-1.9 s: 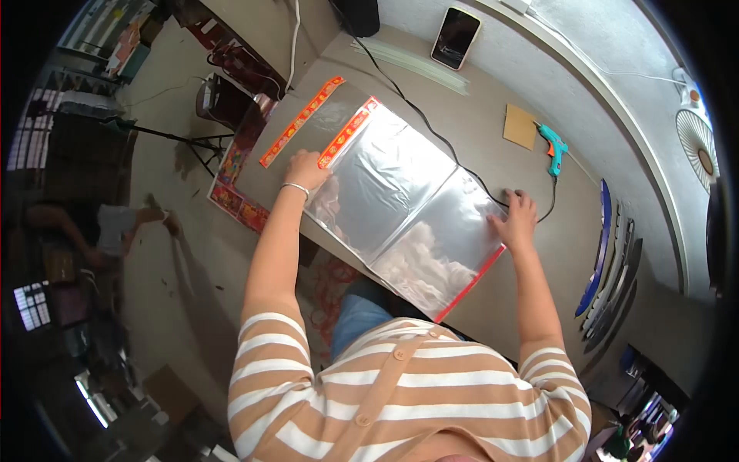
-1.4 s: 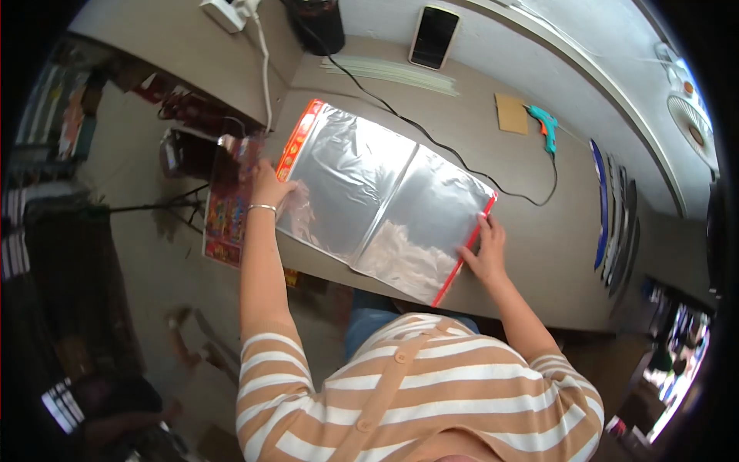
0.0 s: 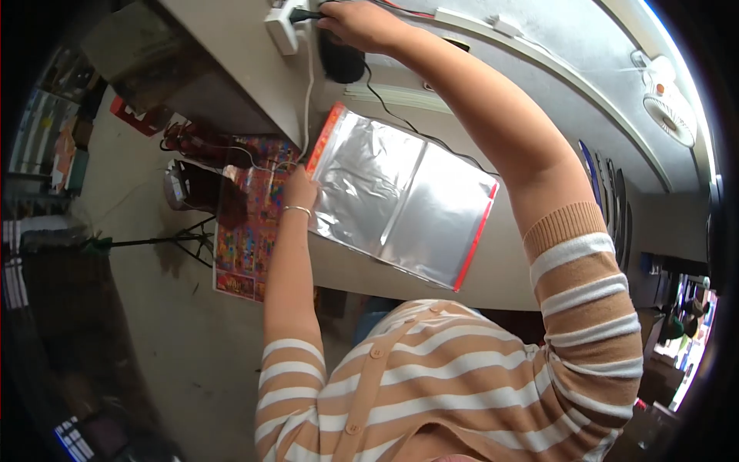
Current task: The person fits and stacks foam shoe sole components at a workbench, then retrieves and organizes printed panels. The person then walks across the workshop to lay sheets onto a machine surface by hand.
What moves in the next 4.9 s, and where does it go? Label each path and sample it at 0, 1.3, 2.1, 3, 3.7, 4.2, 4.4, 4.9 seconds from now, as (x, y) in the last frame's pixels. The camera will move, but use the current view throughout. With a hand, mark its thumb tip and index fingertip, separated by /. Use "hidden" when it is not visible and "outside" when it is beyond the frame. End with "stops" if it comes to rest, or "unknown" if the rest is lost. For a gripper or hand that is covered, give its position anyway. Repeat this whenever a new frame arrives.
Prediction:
stack of clear plastic bags with red edges: (398, 199) (393, 186) (431, 217) (537, 295) (605, 351) (630, 394) (641, 389) (626, 381)
black glue gun power cord: (413, 128) (468, 156) stops
left hand: (318, 182)/(306, 174) (309, 171)/(299, 162) (413, 237)/(415, 222) (553, 336)/(560, 334) (618, 346)/(618, 344) (629, 329)/(621, 325) (619, 294)/(610, 288) (545, 328)/(537, 326)
right hand: (327, 22)/(334, 20) (470, 226)/(484, 206) (467, 219)/(445, 196) (536, 307)/(539, 289) (601, 383)/(604, 374) (635, 403)/(634, 404) (645, 402)/(645, 400) (624, 391)/(629, 393)

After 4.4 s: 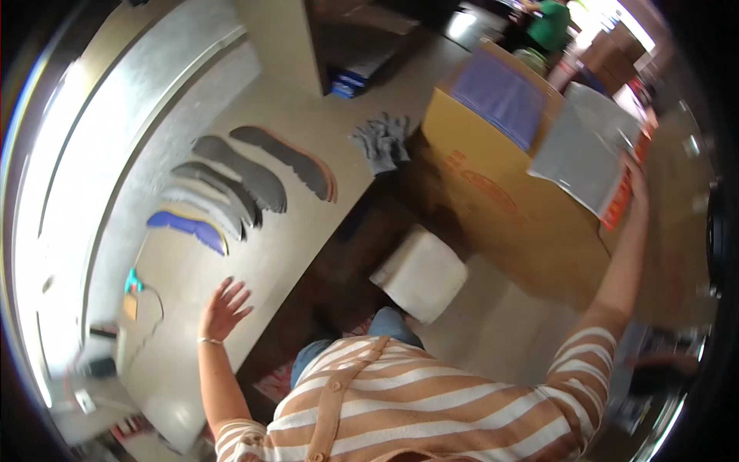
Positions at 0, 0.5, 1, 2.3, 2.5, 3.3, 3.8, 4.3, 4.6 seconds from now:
stack of clear plastic bags with red edges: (589, 150) (572, 146) (578, 148) stops
gray printed panel in a clear bag: (369, 40) (369, 40) (369, 40) (344, 41) (342, 31) (444, 39) stops
left hand: (218, 287)/(231, 278) (222, 397)/(227, 395) (189, 306)/(193, 300) (337, 84)/(341, 88) (338, 79)/(339, 85) (340, 74)/(342, 91) (337, 90)/(340, 95) (340, 80)/(338, 87) (345, 79)/(344, 85)
right hand: (623, 151)/(622, 142) (588, 156)/(597, 146) (439, 84)/(437, 82) (371, 56)/(384, 57) (369, 33)/(372, 35) (445, 49)/(443, 60) (413, 42)/(420, 59) (367, 61)/(376, 67) (371, 45)/(373, 51)

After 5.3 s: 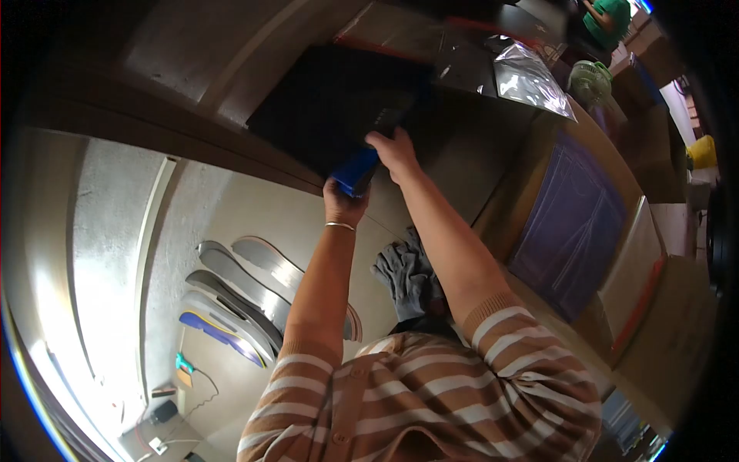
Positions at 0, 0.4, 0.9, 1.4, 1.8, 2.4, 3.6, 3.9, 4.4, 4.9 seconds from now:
gray printed panel in a clear bag: (502, 69) (502, 69) (512, 69) (629, 165) (613, 238) (621, 271) stops
stack of navy shirt-print panels: (341, 110) (344, 107) (349, 116) (351, 112) (349, 115) (349, 121) (338, 121) (386, 80) (553, 119) (502, 174)
stack of navy and black shirt-print panels: hidden hidden hidden hidden hidden hidden (363, 195) (327, 142) (377, 147) (384, 184)
left hand: (335, 168)/(349, 158) (347, 158)/(359, 150) (347, 180)/(358, 173) (349, 179)/(361, 175) (348, 180)/(359, 177) (348, 178)/(360, 173) (353, 171)/(362, 169) (360, 171)/(360, 168) (396, 200)/(396, 190) (406, 220)/(410, 215)
right hand: (367, 136)/(372, 129) (382, 127)/(384, 120) (482, 85)/(480, 94) (649, 229)/(646, 213) (618, 328)/(608, 324) (443, 160)/(450, 149) (371, 119)/(375, 118) (433, 83)/(436, 74) (607, 185)/(602, 170) (540, 213)/(537, 202)

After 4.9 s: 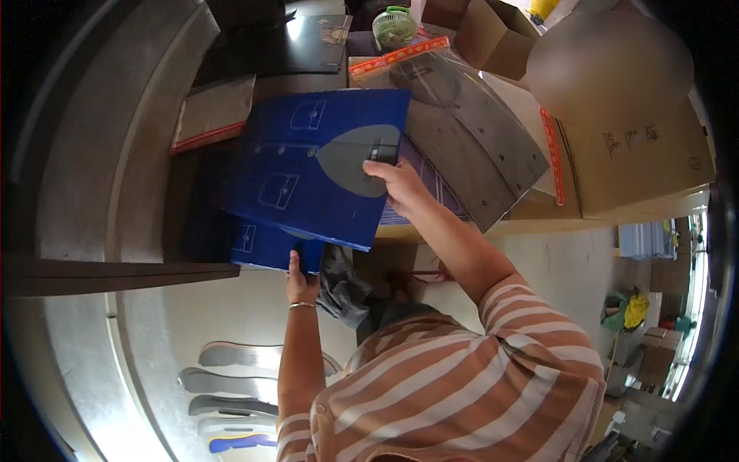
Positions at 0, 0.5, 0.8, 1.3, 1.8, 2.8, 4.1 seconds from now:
stack of navy shirt-print panels: (318, 162) (283, 140) (275, 110) (263, 108) (328, 75) (263, 235) (276, 217)
stack of navy and black shirt-print panels: (260, 237) (254, 215) (234, 213) (234, 223) (291, 282) outside (258, 384)
left hand: (294, 251)/(299, 246) (287, 248)/(292, 243) (270, 241)/(266, 234) (257, 264)/(265, 252) (297, 357)/(306, 340) outside (313, 418)/(298, 413)
right hand: (365, 163)/(362, 157) (376, 112)/(371, 112) (364, 86)/(357, 86) (323, 99)/(323, 94) (438, 67)/(425, 64) (297, 247)/(301, 229) (348, 162)/(334, 135)

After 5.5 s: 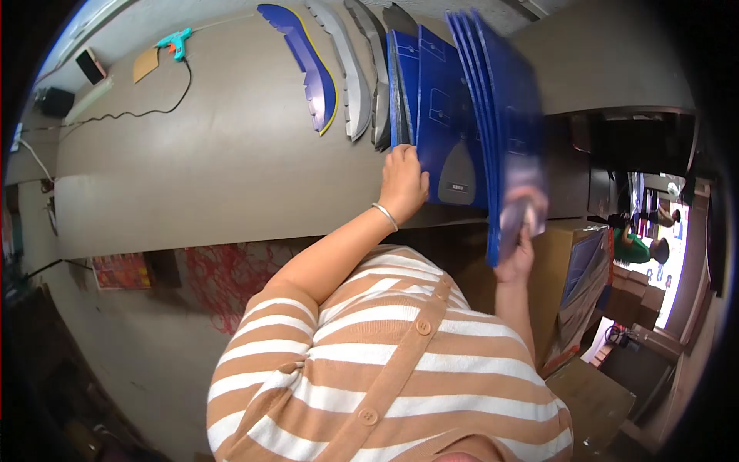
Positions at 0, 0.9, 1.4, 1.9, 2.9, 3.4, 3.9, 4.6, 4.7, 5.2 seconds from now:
stack of navy shirt-print panels: (506, 133) (477, 125) (494, 123) (500, 127) (505, 104) (491, 108) (483, 111) (495, 113) (498, 112) (500, 104)
stack of navy and black shirt-print panels: (436, 115) (419, 103) (439, 101) (452, 102) (460, 105) (446, 106) (437, 100) (465, 99) (472, 100) (488, 101)
stack of bright blue panels with gold emblem: (394, 104) (394, 104) (394, 104) (394, 104) (394, 104) (394, 104) (394, 104) (394, 104) (394, 104) (446, 112)
left hand: (423, 172)/(413, 147) (445, 158)/(440, 141) (473, 125)/(469, 112) (496, 140)/(488, 95) (438, 142)/(418, 107) (441, 143)/(418, 109) (445, 139)/(422, 102) (488, 138)/(452, 89) (493, 136)/(457, 85) (402, 142)/(386, 135)
right hand: (528, 226)/(516, 210) (490, 201)/(483, 195) (508, 202)/(497, 194) (513, 203)/(502, 202) (529, 189)/(527, 192) (512, 188)/(507, 183) (500, 187)/(493, 184) (503, 203)/(508, 207) (506, 182)/(524, 164) (499, 138)/(481, 112)

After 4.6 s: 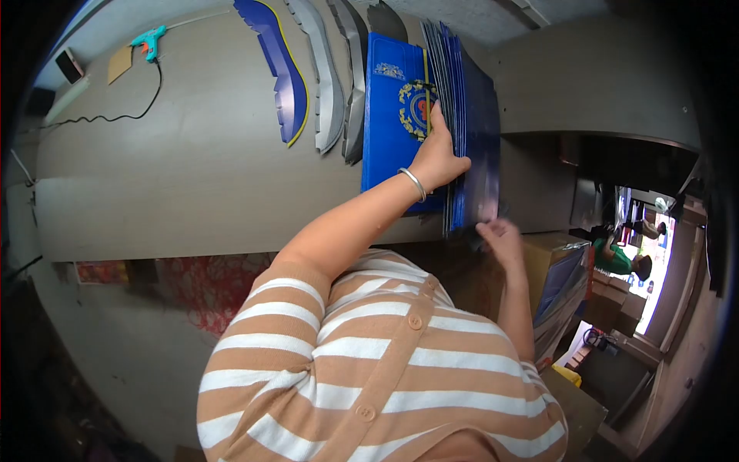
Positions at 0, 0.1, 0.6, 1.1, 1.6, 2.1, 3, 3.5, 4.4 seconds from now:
stack of navy shirt-print panels: (477, 133) (481, 131) (483, 124) (523, 122) (569, 120) (574, 136) (580, 137) (580, 139) (576, 110)
stack of navy and black shirt-print panels: (445, 115) (453, 116) (470, 118) (503, 142) (558, 178) (564, 148) (569, 148) (570, 148) (547, 145)
stack of bright blue panels with gold emblem: (410, 115) (410, 115) (422, 128) (455, 114) (533, 130) (539, 138) (546, 141) (548, 137) (433, 121)
left hand: (467, 160)/(431, 103) (472, 157)/(438, 99) (373, 159)/(357, 148) (459, 165)/(434, 131) (546, 144)/(523, 132) (545, 134)/(529, 109) (543, 133)/(544, 93) (557, 139)/(549, 104) (389, 97)/(377, 70)
right hand: (478, 224)/(483, 228) (481, 210)/(504, 189) (478, 160)/(461, 130) (516, 138)/(513, 126) (549, 150)/(553, 138) (547, 164)/(557, 139) (550, 165)/(560, 144) (548, 165)/(558, 145) (566, 149)/(561, 126)

